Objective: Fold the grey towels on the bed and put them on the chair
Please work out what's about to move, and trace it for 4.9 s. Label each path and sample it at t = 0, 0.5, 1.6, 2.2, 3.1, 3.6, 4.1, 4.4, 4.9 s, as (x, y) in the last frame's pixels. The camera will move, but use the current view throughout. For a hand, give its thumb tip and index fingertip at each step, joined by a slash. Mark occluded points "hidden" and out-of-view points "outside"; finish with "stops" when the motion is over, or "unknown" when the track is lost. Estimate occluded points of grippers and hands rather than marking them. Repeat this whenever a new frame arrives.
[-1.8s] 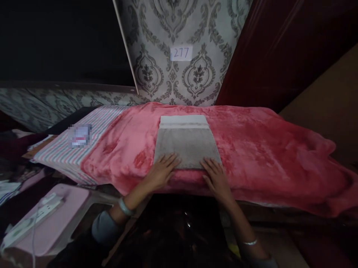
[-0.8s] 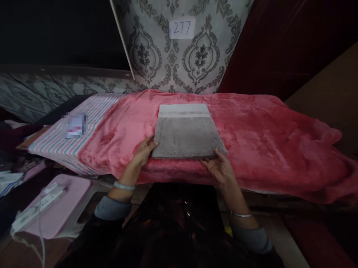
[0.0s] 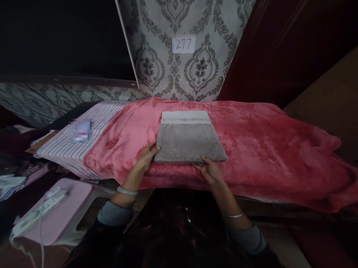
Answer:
left hand: (162, 147)/(161, 142) (166, 145)/(165, 138) (169, 154)/(167, 144) (176, 134)/(172, 125) (183, 121)/(183, 116) (176, 118)/(170, 115) (166, 116)/(163, 114) (183, 123)/(184, 117) (175, 119)/(170, 115)
right hand: (200, 156)/(204, 152) (232, 163)/(228, 162) (212, 156)/(209, 150) (193, 134)/(194, 126) (188, 119)/(189, 115) (194, 119)/(197, 115) (200, 116)/(204, 113) (186, 124)/(186, 118) (195, 120)/(199, 116)

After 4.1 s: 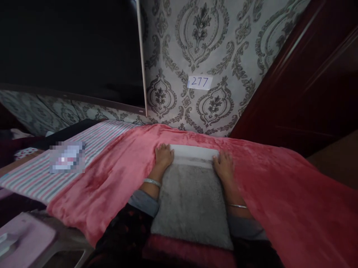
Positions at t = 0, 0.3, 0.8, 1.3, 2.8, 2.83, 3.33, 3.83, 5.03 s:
grey towel with white band: (192, 192) (192, 192) (192, 192) (192, 192) (192, 192) (192, 192) (192, 192) (192, 192) (201, 193)
left hand: (173, 150)/(170, 146) (194, 163)/(195, 154) (184, 155)/(178, 148) (185, 158)/(179, 152) (195, 216)/(194, 193) (194, 216)/(193, 193) (172, 213)/(170, 191) (163, 211)/(162, 191) (165, 201)/(158, 178)
right hand: (214, 156)/(218, 151) (196, 163)/(196, 155) (207, 159)/(211, 154) (207, 165)/(209, 159) (205, 206)/(205, 188) (205, 207)/(205, 188) (216, 218)/(218, 199) (233, 232)/(234, 211) (237, 212)/(233, 203)

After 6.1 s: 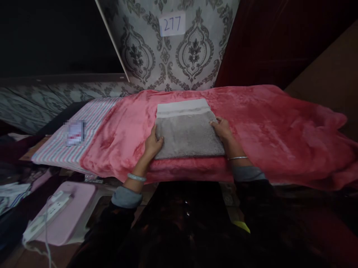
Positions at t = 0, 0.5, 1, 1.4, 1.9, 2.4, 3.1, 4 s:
left hand: (162, 138)/(155, 125) (163, 129)/(157, 120) (161, 112)/(160, 103) (167, 113)/(166, 107) (179, 114)/(173, 108) (163, 113)/(161, 109) (176, 142)/(175, 130) (183, 152)/(184, 141)
right hand: (209, 123)/(209, 120) (210, 121)/(208, 123) (207, 108)/(207, 109) (206, 112)/(206, 108) (191, 114)/(193, 108) (199, 114)/(201, 109) (200, 138)/(200, 128) (194, 148)/(194, 137)

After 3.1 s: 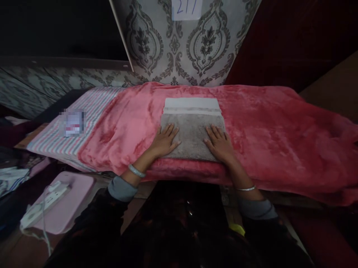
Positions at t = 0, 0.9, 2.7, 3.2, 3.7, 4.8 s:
left hand: (180, 142)/(179, 128) (186, 153)/(188, 140) (160, 156)/(168, 145) (158, 160)/(165, 143) (158, 153)/(165, 138) (159, 134)/(159, 127)
right hand: (206, 139)/(206, 128) (199, 149)/(199, 137) unknown

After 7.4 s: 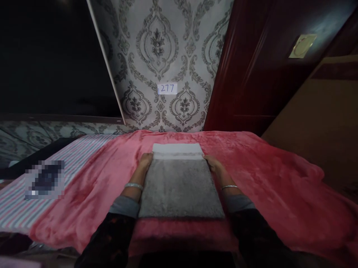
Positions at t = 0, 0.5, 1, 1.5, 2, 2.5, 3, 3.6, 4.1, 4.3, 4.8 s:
left hand: (152, 152)/(155, 157) (151, 155)/(149, 157) (151, 153)/(153, 157) (153, 155)/(153, 153) (153, 154)/(152, 153) (185, 174)/(183, 162) (172, 186)/(173, 173) (155, 213)/(155, 190) (142, 212)/(149, 193) stops
right hand: (199, 154)/(199, 159) (202, 157)/(200, 158) (201, 153)/(198, 156) (200, 155)/(199, 153) (202, 155)/(200, 153) (189, 174)/(188, 163) (199, 184)/(197, 172) (214, 209)/(213, 192) (221, 214)/(216, 195) (220, 215)/(214, 195) (221, 214)/(213, 195)

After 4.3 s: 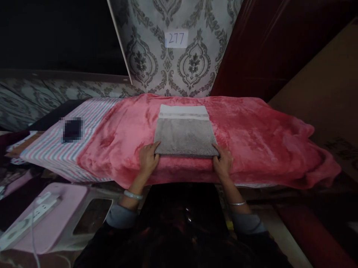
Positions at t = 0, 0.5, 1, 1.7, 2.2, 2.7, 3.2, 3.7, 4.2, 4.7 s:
left hand: (156, 154)/(159, 142) (153, 154)/(160, 143) (154, 153)/(160, 143) (189, 142)/(188, 132) (189, 147)/(189, 136) (172, 156)/(172, 144) (178, 134)/(181, 127) (186, 129)/(187, 120) (184, 127)/(187, 120) (183, 126)/(187, 120)
right hand: (216, 157)/(213, 145) (217, 156)/(211, 145) (217, 156)/(211, 145) (195, 139)/(194, 129) (194, 144)/(191, 135) (198, 148)/(194, 143) (178, 150)/(175, 140) (181, 158)/(177, 147) (188, 128)/(188, 120) (186, 146)/(183, 136)

